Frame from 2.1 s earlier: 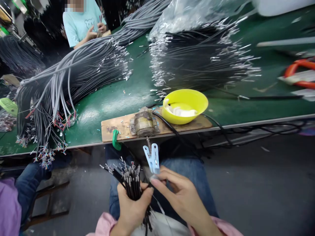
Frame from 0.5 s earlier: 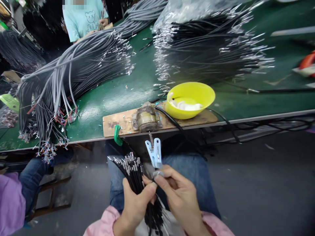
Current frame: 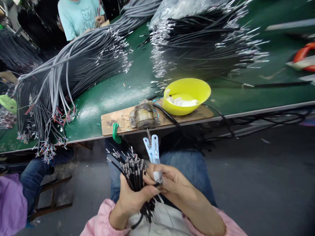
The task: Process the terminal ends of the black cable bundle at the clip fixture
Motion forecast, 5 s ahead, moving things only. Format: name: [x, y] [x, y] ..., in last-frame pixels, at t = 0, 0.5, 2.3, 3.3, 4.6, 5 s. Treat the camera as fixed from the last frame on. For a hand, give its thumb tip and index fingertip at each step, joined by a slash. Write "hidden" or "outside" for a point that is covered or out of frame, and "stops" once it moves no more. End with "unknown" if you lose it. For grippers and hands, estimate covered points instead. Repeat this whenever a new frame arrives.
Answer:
bundle of black cables: [137, 182] [134, 180] [135, 181] [124, 189] [132, 184] [137, 179]
left hand: [159, 185]/[151, 185] [148, 175]/[145, 180] [140, 168]/[141, 168] [130, 179]/[132, 181] [143, 175]/[139, 181] [154, 175]/[148, 177]
right hand: [165, 177]/[160, 183] [152, 176]/[154, 182] unknown

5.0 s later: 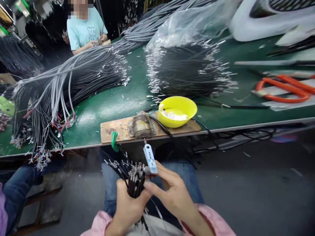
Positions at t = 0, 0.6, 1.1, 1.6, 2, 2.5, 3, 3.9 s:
bundle of black cables: [135, 188] [131, 183] [134, 187] [135, 186] [129, 181] [129, 184] [128, 184] [128, 186]
left hand: [152, 184]/[146, 187] [140, 177]/[139, 183] [150, 179]/[141, 191] [153, 180]/[149, 191] [145, 176]/[138, 186] [145, 178]/[139, 187] [141, 180]/[136, 187] [140, 182]/[135, 188]
right hand: [143, 174]/[145, 182] [147, 171]/[145, 181] [150, 171]/[152, 182] [161, 175]/[153, 181] [146, 171]/[145, 173] [146, 175]/[145, 182] [143, 177]/[143, 182] [142, 177]/[139, 179]

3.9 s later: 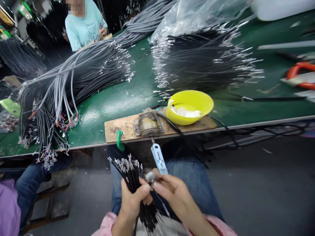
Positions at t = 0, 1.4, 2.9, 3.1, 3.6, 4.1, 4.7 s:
bundle of black cables: [135, 187] [131, 192] [138, 188] [139, 187] [137, 188] [139, 191] [141, 194]
left hand: [148, 184]/[142, 189] [155, 192]/[149, 191] [153, 187]/[149, 189] [155, 187]/[149, 187] [153, 180]/[144, 187] [153, 191]/[147, 198] [158, 186]/[146, 189]
right hand: [150, 179]/[147, 180] [161, 149]/[157, 167] [160, 182]/[157, 187] [161, 180]/[161, 189] [157, 181]/[156, 188] [158, 184]/[159, 193] [160, 182]/[164, 197]

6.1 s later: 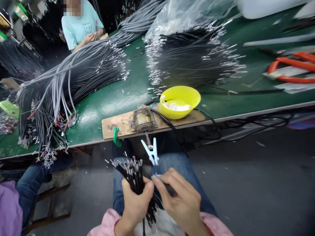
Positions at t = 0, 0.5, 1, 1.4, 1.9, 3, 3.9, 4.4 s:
bundle of black cables: [138, 187] [136, 183] [129, 183] [129, 176] [132, 180] [147, 207] [137, 192] [139, 191]
left hand: [153, 180]/[143, 182] [152, 173]/[145, 186] [154, 183]/[146, 182] [151, 170]/[147, 173] [152, 176]/[150, 178] [165, 217]/[162, 215] [153, 190]/[143, 186] [144, 180]/[148, 183]
right hand: [155, 175]/[155, 187] [155, 173]/[155, 176] [156, 145]/[143, 156] [149, 139]/[140, 145] [155, 147]/[146, 157] [150, 189]/[148, 194] [153, 181]/[154, 193] [152, 181]/[148, 191]

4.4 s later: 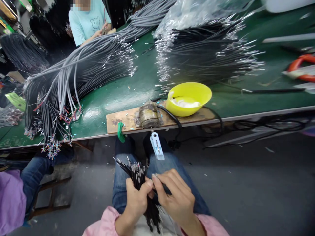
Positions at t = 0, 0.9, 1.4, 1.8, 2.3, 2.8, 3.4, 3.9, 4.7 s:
bundle of black cables: [140, 186] [137, 185] [135, 186] [136, 188] [139, 182] [134, 174] [133, 176] [132, 174] [135, 177]
left hand: [146, 175]/[150, 178] [150, 180]/[143, 182] [146, 178]/[138, 180] [147, 180]/[140, 181] [150, 174]/[146, 180] [152, 170]/[143, 172] [152, 169]/[148, 177] [150, 170]/[142, 171] [151, 173]/[142, 175]
right hand: [155, 176]/[150, 184] [152, 171]/[153, 182] [149, 172]/[149, 182] [149, 170]/[149, 176] [159, 174]/[157, 181] [157, 164]/[157, 170] [152, 163]/[152, 161] [152, 165]/[150, 168] [156, 167]/[156, 175]

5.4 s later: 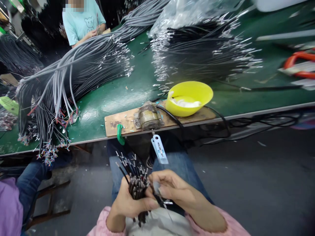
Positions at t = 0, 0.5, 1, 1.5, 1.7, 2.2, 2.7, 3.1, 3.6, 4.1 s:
bundle of black cables: [138, 188] [138, 185] [138, 189] [134, 183] [134, 181] [131, 173] [136, 173] [141, 182] [141, 189] [140, 187]
left hand: [163, 202]/[151, 206] [151, 182]/[144, 188] [148, 176]/[141, 180] [150, 181]/[143, 182] [157, 185]/[147, 181] [157, 172]/[154, 174] [162, 171]/[158, 176] [161, 183]/[157, 183] [156, 186]/[152, 188] [154, 179]/[148, 192]
right hand: [161, 190]/[160, 192] [151, 180]/[151, 184] [155, 177]/[153, 185] [156, 178]/[155, 183] [160, 170]/[156, 175] [156, 134]/[148, 144] [162, 138]/[151, 152] [158, 169]/[157, 175] [158, 176]/[159, 187] [156, 172]/[157, 187]

